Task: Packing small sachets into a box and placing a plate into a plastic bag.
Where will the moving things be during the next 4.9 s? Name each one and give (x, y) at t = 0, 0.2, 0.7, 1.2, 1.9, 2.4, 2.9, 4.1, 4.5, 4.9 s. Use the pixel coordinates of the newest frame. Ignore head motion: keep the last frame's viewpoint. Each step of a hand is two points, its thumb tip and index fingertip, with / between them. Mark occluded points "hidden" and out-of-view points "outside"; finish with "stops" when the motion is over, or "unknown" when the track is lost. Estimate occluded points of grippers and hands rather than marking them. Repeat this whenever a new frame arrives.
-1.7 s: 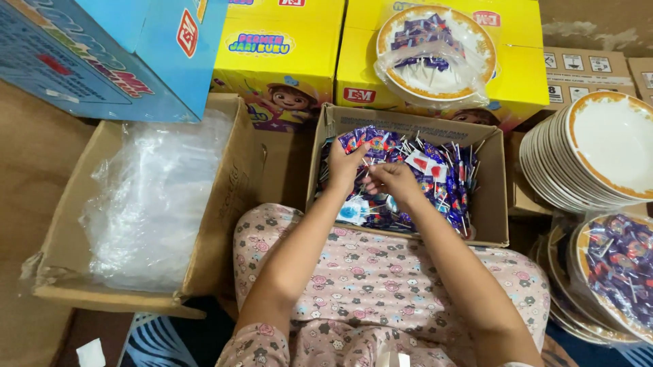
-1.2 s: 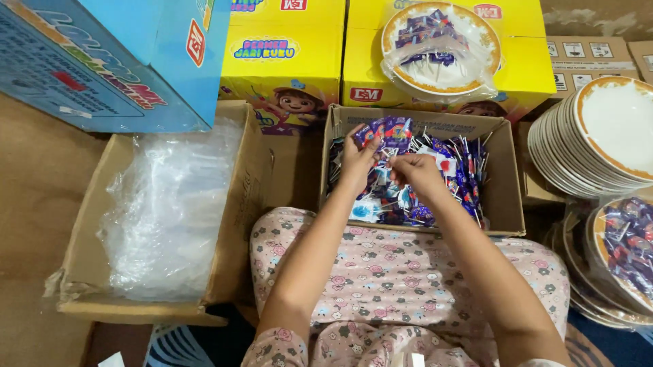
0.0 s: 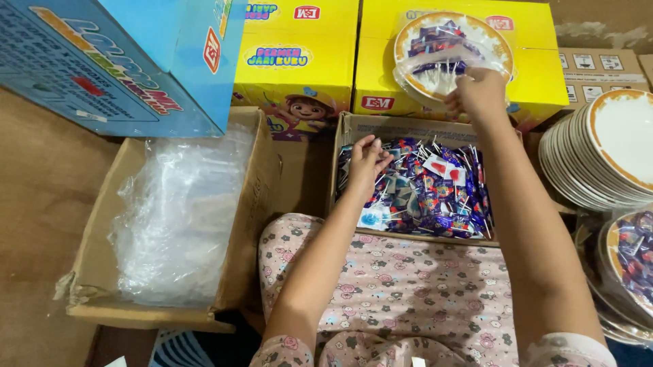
bunch of purple-wrapped lollipops: (447, 67) (445, 64) (431, 65) (439, 68) stops
bunch of purple-wrapped lollipops: hidden hidden hidden hidden (415, 170) (399, 155) (416, 151) (405, 164) (402, 154) (404, 152)
left hand: (377, 143)/(374, 138) (376, 141)/(378, 139) (373, 145)/(377, 140) (388, 180)/(391, 170) (417, 178)/(410, 166) (389, 159)/(385, 160) (403, 162)/(397, 158) (394, 156)/(392, 160) (394, 153)/(391, 155) (387, 152)/(384, 150)
right hand: (460, 83)/(463, 72) (428, 84)/(436, 68) (418, 70)/(439, 58) (424, 175)/(415, 170) (426, 162)/(427, 159) (450, 150)/(451, 150) (437, 152)/(441, 151) (421, 162)/(424, 156) (417, 163)/(417, 157) (418, 170)/(413, 171)

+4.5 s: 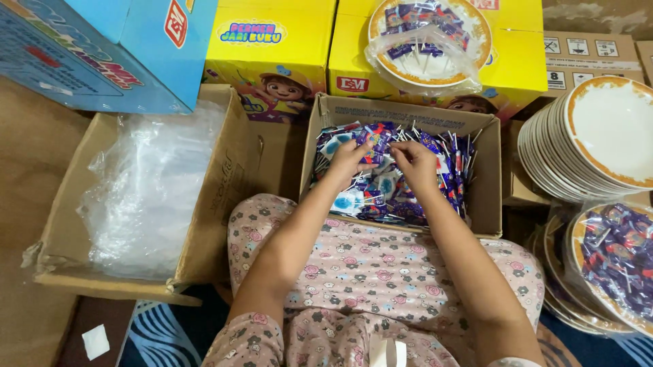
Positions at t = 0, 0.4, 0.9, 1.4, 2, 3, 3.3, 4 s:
bunch of purple-wrapped lollipops: (377, 141) (380, 139) (396, 90) (414, 50) (398, 47) (404, 48) stops
left hand: (370, 139)/(369, 141) (364, 138)/(363, 137) (357, 132)/(357, 122) (352, 133)/(352, 123) (351, 134)/(354, 127) (360, 139)/(363, 131) (366, 156)/(365, 150) (367, 155)/(368, 155)
right hand: (391, 150)/(391, 145) (391, 158)/(387, 158) (420, 106)/(418, 108) (425, 67)/(424, 71) (401, 42)/(402, 50) (382, 72)/(403, 52) (394, 126)/(403, 132) (435, 92)/(434, 88)

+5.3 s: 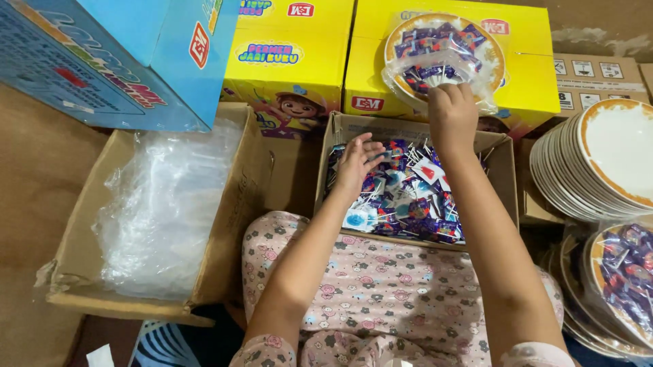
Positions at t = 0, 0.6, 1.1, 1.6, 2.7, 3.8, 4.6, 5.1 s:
purple-wrapped lollipop: hidden hidden hidden hidden hidden (443, 105) (426, 81) (426, 81)
left hand: (356, 141)/(369, 134) (374, 203)/(379, 193) (381, 182)/(386, 171) (371, 201)/(382, 175) (397, 182)/(395, 175) (426, 105)/(434, 98) (429, 117)/(427, 89) (393, 168)/(395, 164)
right hand: (432, 91)/(429, 93) (416, 191)/(409, 186) (408, 190)/(405, 188) (405, 218)/(396, 200) (423, 176)/(420, 161) (469, 119)/(465, 111) (433, 104)/(435, 92) (420, 171)/(418, 167)

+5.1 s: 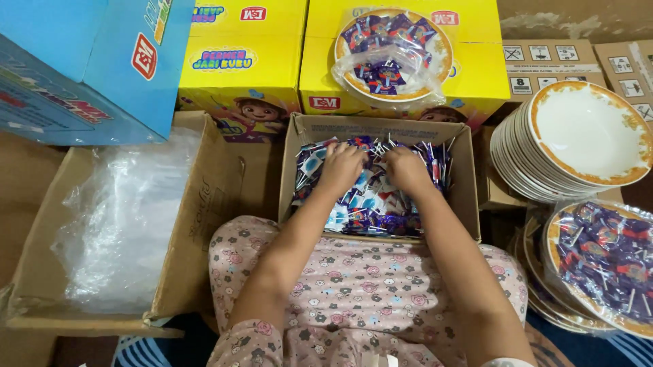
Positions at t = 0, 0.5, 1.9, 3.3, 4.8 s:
left hand: (362, 164)/(363, 160) (341, 166)/(345, 150) (347, 100)/(347, 83) (345, 158)/(350, 151) (380, 86)/(391, 71)
right hand: (388, 165)/(386, 162) (366, 181)/(358, 178) (430, 87)/(424, 87) (370, 165)/(363, 161) (414, 79)/(419, 81)

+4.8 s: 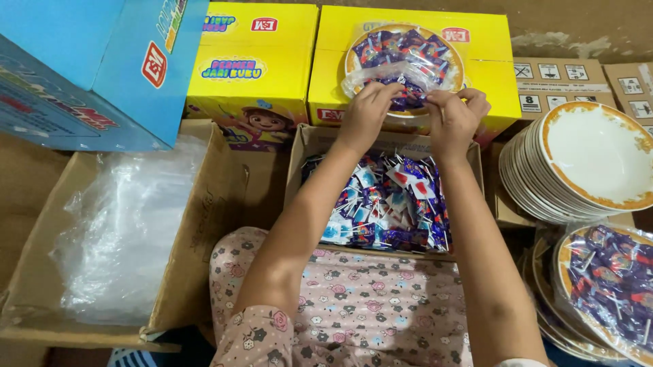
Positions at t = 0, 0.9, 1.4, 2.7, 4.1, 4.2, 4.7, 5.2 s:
left hand: (390, 101)/(402, 88) (393, 98)/(404, 80) (352, 171)/(361, 166) (369, 176)/(366, 177) (370, 103)/(384, 97) (368, 102)/(382, 96) (373, 106)/(379, 91) (357, 169)/(364, 161)
right hand: (425, 97)/(430, 98) (428, 96)/(436, 91) (388, 182)/(382, 175) (402, 168)/(398, 159) (396, 167)/(396, 162) (396, 168)/(396, 161) (401, 164)/(402, 155) (428, 92)/(425, 94)

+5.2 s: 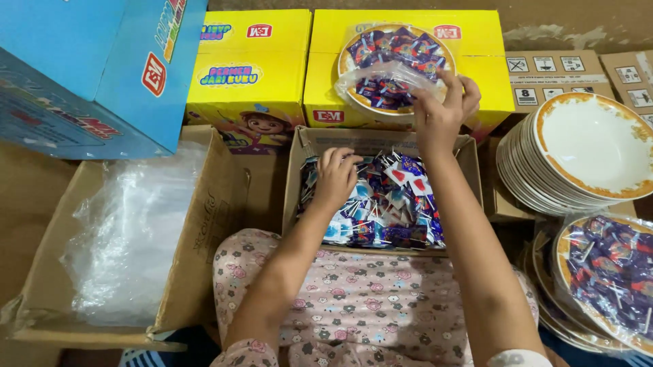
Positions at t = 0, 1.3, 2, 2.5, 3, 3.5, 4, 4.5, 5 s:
left hand: (353, 169)/(360, 161) (346, 182)/(349, 179) (352, 195)/(351, 183) (341, 185)/(338, 178) (350, 179)/(353, 163) (383, 112)/(401, 95) (399, 96)/(408, 85) (390, 105)/(403, 88) (344, 183)/(353, 173)
right hand: (419, 90)/(416, 93) (363, 205)/(352, 183) (357, 204)/(357, 187) (368, 185)/(362, 180) (370, 182)/(379, 181) (372, 189)/(368, 169) (370, 184)/(370, 178) (382, 176)/(377, 168) (410, 89)/(407, 86)

